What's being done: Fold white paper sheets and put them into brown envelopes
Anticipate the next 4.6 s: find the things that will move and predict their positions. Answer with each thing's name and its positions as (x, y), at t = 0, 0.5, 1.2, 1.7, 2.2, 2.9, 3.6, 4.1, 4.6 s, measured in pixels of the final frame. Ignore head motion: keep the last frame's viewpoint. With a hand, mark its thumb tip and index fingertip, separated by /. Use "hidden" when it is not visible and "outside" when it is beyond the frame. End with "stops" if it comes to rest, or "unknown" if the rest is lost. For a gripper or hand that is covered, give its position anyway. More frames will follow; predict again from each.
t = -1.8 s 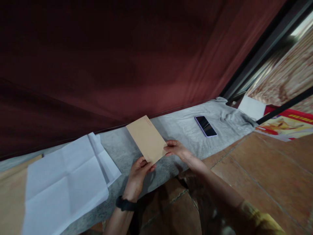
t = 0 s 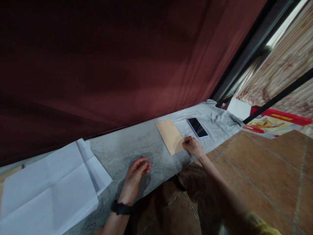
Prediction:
white paper sheet: (50, 189) (50, 189) (50, 189) (50, 189) (50, 200) (78, 178) (130, 167) stops
left hand: (149, 162)/(148, 161) (148, 162)/(147, 161) (30, 203)/(7, 213) (27, 210)/(7, 219) (20, 213)/(20, 214) unknown
right hand: (185, 144)/(184, 142) (182, 144)/(180, 143) (146, 158)/(144, 158) (106, 180)/(102, 179) (92, 169)/(87, 169) (108, 160)/(113, 157) (152, 154)/(151, 153) (160, 160)/(146, 153) (155, 164)/(142, 160)

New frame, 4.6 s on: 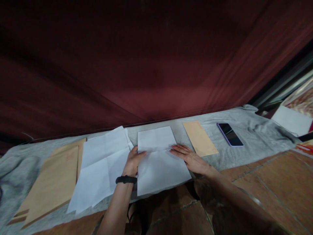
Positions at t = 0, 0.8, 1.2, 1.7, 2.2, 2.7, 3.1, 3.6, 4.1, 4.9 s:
white paper sheet: (160, 157) (162, 160) (161, 159) (162, 157) (163, 157) (164, 157) (163, 156) (160, 147) (162, 156) (159, 147)
left hand: (148, 152)/(145, 147) (137, 175)/(151, 161) (137, 166)/(144, 156) (138, 158)/(143, 156) (127, 169)/(139, 159) (136, 177)/(147, 159) (141, 171)/(153, 161) (144, 161)/(145, 163) (147, 166)/(150, 162) (148, 159)/(150, 156)
right hand: (181, 161)/(170, 153) (183, 161)/(173, 156) (184, 162)/(173, 154) (183, 163)/(175, 152) (186, 161)/(174, 153) (184, 161)/(174, 153) (184, 157)/(174, 153) (178, 150)/(176, 151) (178, 153)/(175, 152) (174, 151)/(173, 148)

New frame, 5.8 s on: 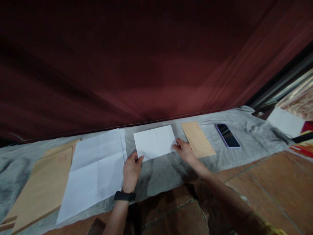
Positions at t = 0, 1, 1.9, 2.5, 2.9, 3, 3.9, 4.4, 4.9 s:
left hand: (142, 156)/(141, 159) (138, 162)/(140, 162) (137, 158)/(139, 162) (137, 158)/(138, 161) (138, 158)/(138, 161) (138, 158)/(138, 161) (140, 157)/(139, 158) (159, 160)/(161, 149) (169, 164)/(167, 151)
right hand: (174, 146)/(175, 146) (177, 148)/(176, 151) (175, 147)/(176, 149) (174, 146)/(176, 148) (174, 146)/(176, 147) (174, 146)/(176, 147) (172, 151)/(164, 146) stops

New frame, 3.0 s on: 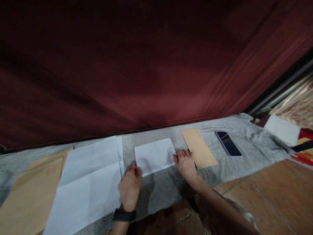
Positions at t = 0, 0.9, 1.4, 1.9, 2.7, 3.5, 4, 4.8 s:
left hand: (137, 169)/(137, 172) (138, 169)/(138, 169) (160, 171)/(162, 159) (169, 175)/(168, 161) (167, 178)/(169, 165) (161, 180)/(156, 165) (160, 183)/(151, 167) (157, 185)/(146, 168)
right hand: (175, 155)/(177, 156) (173, 161)/(164, 154) (172, 161)/(163, 155) (171, 161)/(163, 154) (160, 168)/(156, 158) (165, 166)/(164, 153) (170, 166)/(171, 153) (173, 166)/(175, 152)

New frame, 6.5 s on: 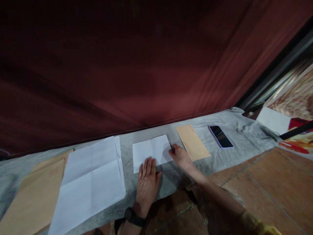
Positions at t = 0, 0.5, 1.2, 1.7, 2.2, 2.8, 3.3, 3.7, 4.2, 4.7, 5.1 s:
white paper sheet: (152, 153) (155, 149) (156, 155) (154, 158) (154, 159) (154, 158) (154, 157) (154, 157) (154, 158) stops
left hand: (158, 173)/(156, 160) (151, 166)/(144, 153) (151, 166)/(145, 159) (146, 169)/(139, 159) (141, 178)/(147, 166) (145, 173)/(147, 161) (155, 171)/(154, 159) (157, 173)/(153, 160) (145, 168)/(144, 161) stops
right hand: (171, 151)/(172, 148) (171, 151)/(171, 150) (159, 181)/(154, 186) (165, 160)/(160, 154) (163, 169)/(158, 159) (163, 171)/(158, 161) (163, 168)/(157, 159) (163, 165)/(159, 155) (170, 163)/(163, 155) (176, 161)/(165, 156) (174, 164)/(163, 160)

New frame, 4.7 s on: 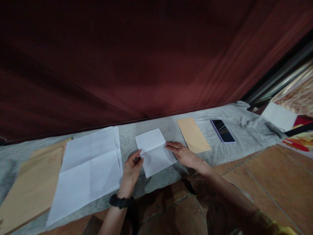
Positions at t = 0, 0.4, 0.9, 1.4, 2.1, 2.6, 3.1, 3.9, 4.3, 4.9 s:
white paper sheet: (154, 150) (154, 152) (155, 153) (154, 152) (155, 153) (153, 148) (152, 145) stops
left hand: (144, 158)/(141, 151) (143, 159)/(141, 153) (139, 162)/(142, 154) (138, 166)/(144, 157) (138, 166)/(144, 162) (140, 161)/(142, 160) (141, 158)/(142, 159) (140, 156)/(140, 160) (140, 156)/(141, 159) (140, 155)/(140, 157)
right hand: (176, 153)/(164, 148) (174, 157)/(162, 152) (173, 158)/(162, 155) (170, 156)/(162, 152) (172, 155)/(164, 153) (168, 151)/(165, 150) (166, 147)/(165, 145) (165, 145)/(165, 142) (165, 145)/(165, 139) (164, 145)/(164, 138)

